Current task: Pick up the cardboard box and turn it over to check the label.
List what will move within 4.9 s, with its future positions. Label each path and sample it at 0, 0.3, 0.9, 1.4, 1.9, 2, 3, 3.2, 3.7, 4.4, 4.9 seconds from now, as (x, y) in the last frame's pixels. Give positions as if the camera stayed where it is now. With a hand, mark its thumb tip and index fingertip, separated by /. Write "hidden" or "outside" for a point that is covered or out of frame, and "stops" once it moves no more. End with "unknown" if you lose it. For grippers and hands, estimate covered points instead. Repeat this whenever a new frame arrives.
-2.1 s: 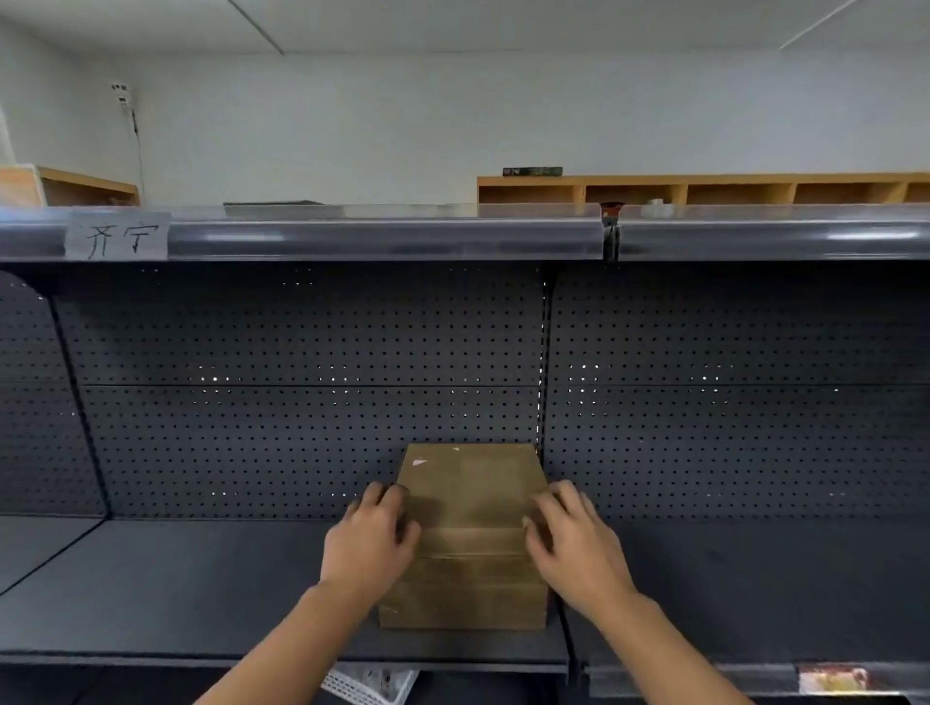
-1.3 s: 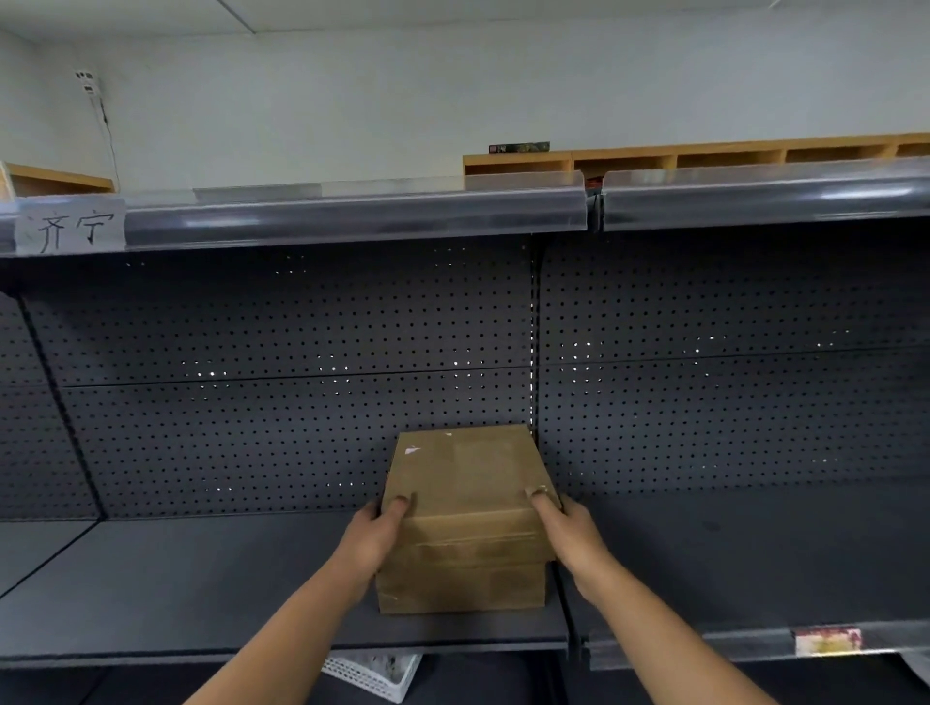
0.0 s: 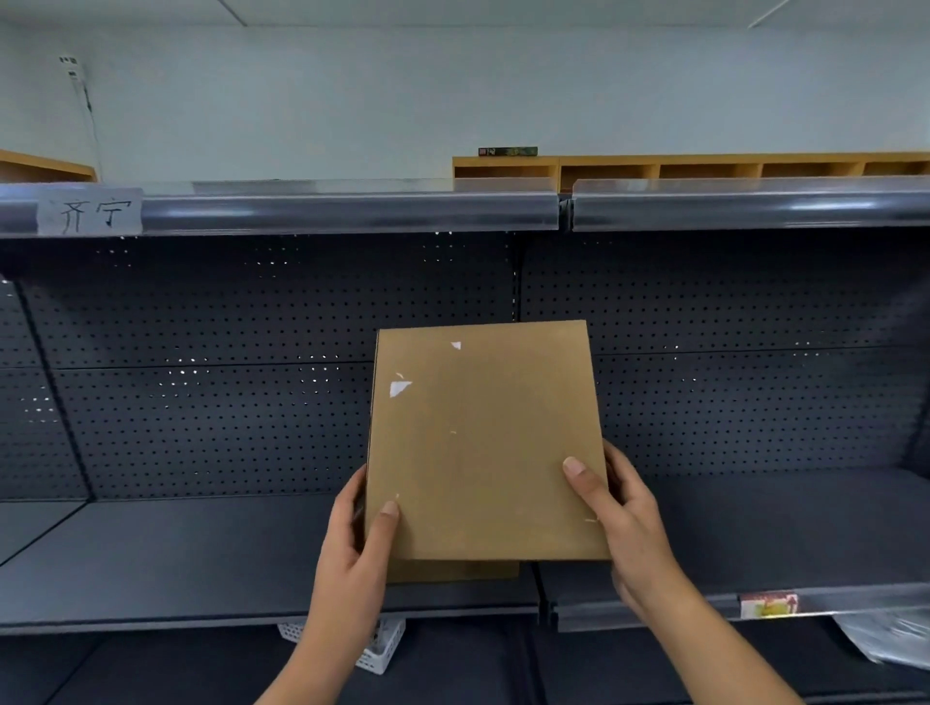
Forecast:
brown cardboard box labeled 济宁: (485, 442) (497, 432) (465, 412) (472, 409) (475, 410) (486, 411) (475, 413) (465, 397) (487, 409) (490, 434) (493, 428)
left hand: (393, 503)/(368, 462) (464, 529)/(456, 456) (538, 520)/(438, 412) (543, 545)/(459, 409) (466, 563)/(389, 421) (450, 552)/(385, 426) (385, 482)/(372, 483) (464, 486)/(381, 474) (424, 435)/(392, 408) (404, 430)/(395, 395) (424, 446)/(388, 399)
right hand: (571, 468)/(576, 436) (560, 457)/(591, 419) (531, 469)/(545, 416) (547, 479)/(512, 432) (569, 453)/(549, 442) (575, 453)/(561, 434) (555, 444)/(581, 418) (544, 438)/(570, 420) (529, 488)/(573, 461) (589, 452)/(592, 417) (577, 448)/(574, 409)

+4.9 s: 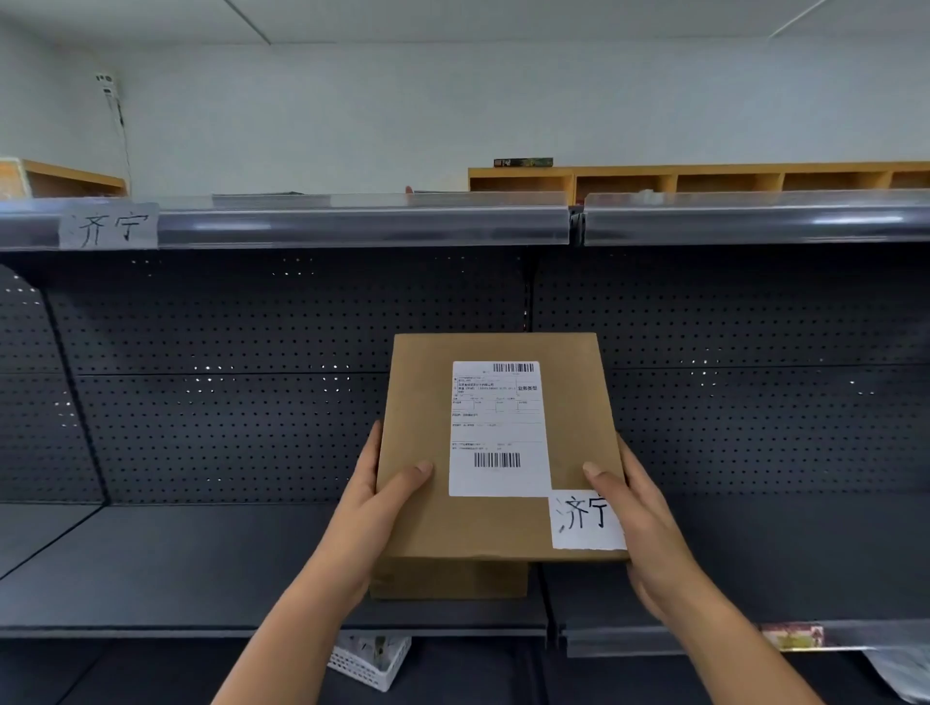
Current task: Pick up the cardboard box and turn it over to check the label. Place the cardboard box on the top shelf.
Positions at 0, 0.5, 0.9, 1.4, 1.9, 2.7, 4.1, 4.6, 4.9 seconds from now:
brown cardboard box labeled 济宁: (500, 445) (497, 440) (485, 461) (367, 458) (262, 451) outside (128, 165) (144, 174) (154, 168)
left hand: (429, 462)/(394, 413) (422, 464)/(395, 420) (405, 477)/(371, 447) (257, 494)/(248, 454) (134, 486)/(120, 449) outside (35, 130)/(17, 131) (46, 119)/(61, 147) (50, 151)/(36, 83)
right hand: (587, 468)/(584, 426) (617, 434)/(592, 414) (581, 466)/(578, 436) (454, 459)/(450, 414) (365, 451)/(351, 416) outside (168, 160)/(212, 152) (177, 172)/(232, 153) (191, 166)/(206, 125)

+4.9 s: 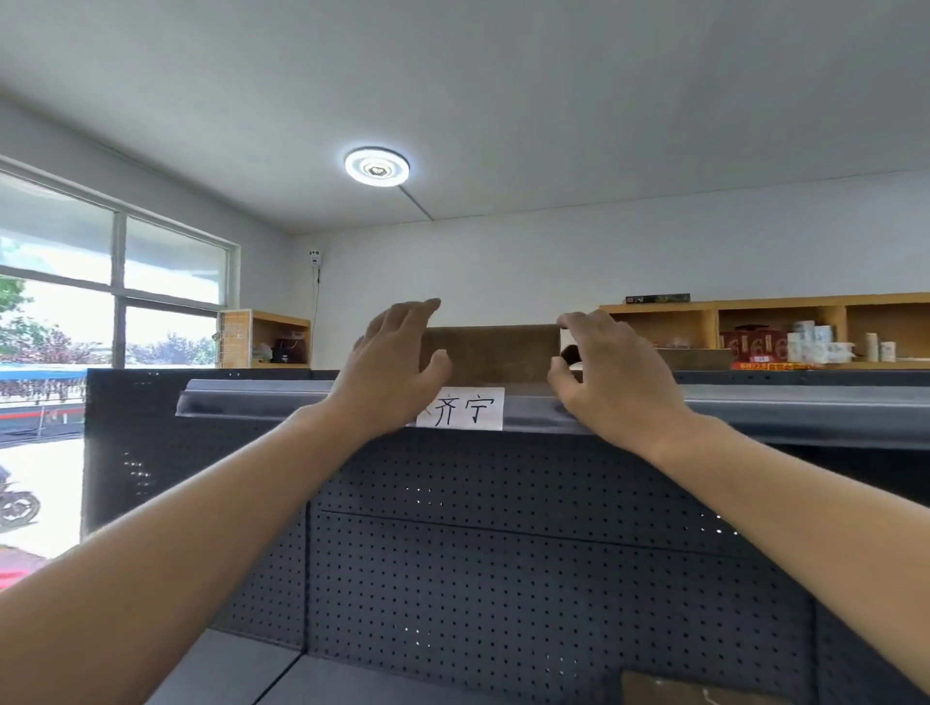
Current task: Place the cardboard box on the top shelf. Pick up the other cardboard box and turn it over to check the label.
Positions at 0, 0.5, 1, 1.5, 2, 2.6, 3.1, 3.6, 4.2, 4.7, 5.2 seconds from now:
brown cardboard box labeled 汶上: (705, 690) (705, 690) (705, 690) (705, 690) outside outside outside outside hidden hidden outside
left hand: (444, 351)/(435, 298) (486, 489)/(489, 438) (569, 614)/(570, 563) outside/(635, 686) outside outside/(643, 699) outside/(595, 657) outside/(616, 691) outside/(789, 662) outside outside/(745, 671)
right hand: (552, 360)/(558, 324) (714, 507)/(689, 477) (830, 664)/(798, 625) outside outside outside outside/(900, 677) outside outside outside outside

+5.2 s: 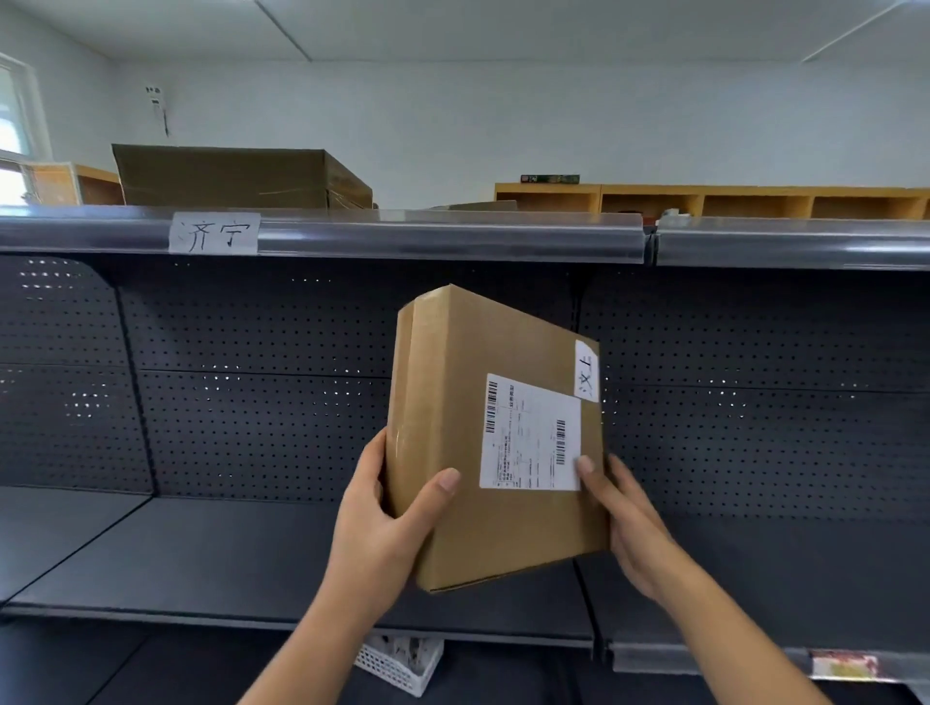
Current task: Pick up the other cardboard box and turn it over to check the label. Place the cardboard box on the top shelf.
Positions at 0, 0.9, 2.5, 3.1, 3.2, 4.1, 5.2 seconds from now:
brown cardboard box labeled 汶上: (497, 436) (518, 416) (564, 461) (591, 498) (592, 500) (673, 512) (884, 547)
left hand: (456, 482)/(416, 421) (505, 479)/(483, 464) (446, 469)/(460, 438) (461, 501)/(479, 464) (457, 503)/(480, 468) (469, 522)/(524, 512) (743, 497)/(699, 440)
right hand: (578, 459)/(573, 444) (569, 494)/(606, 453) (682, 465)/(669, 439) (732, 517)/(716, 489) (737, 522)/(721, 493) (904, 570)/(848, 499) outside

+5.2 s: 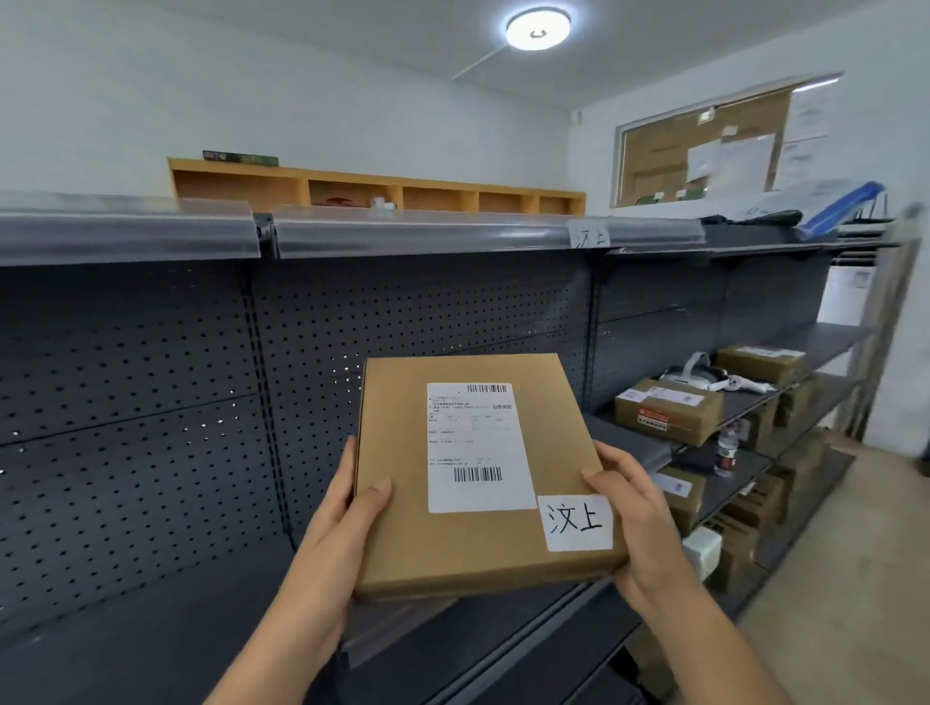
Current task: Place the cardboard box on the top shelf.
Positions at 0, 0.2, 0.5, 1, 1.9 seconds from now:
brown cardboard box labeled 汶上: (482, 472) (534, 445) (632, 400) (705, 257) (523, 178)
left hand: (386, 472)/(353, 427) (441, 441)/(409, 398) (545, 387)/(499, 355) (694, 236)/(611, 184) (463, 155)/(470, 159)
right hand: (584, 471)/(576, 447) (637, 450)/(626, 422) (722, 409)/(710, 366) (788, 254)/(768, 239) (561, 142)/(556, 154)

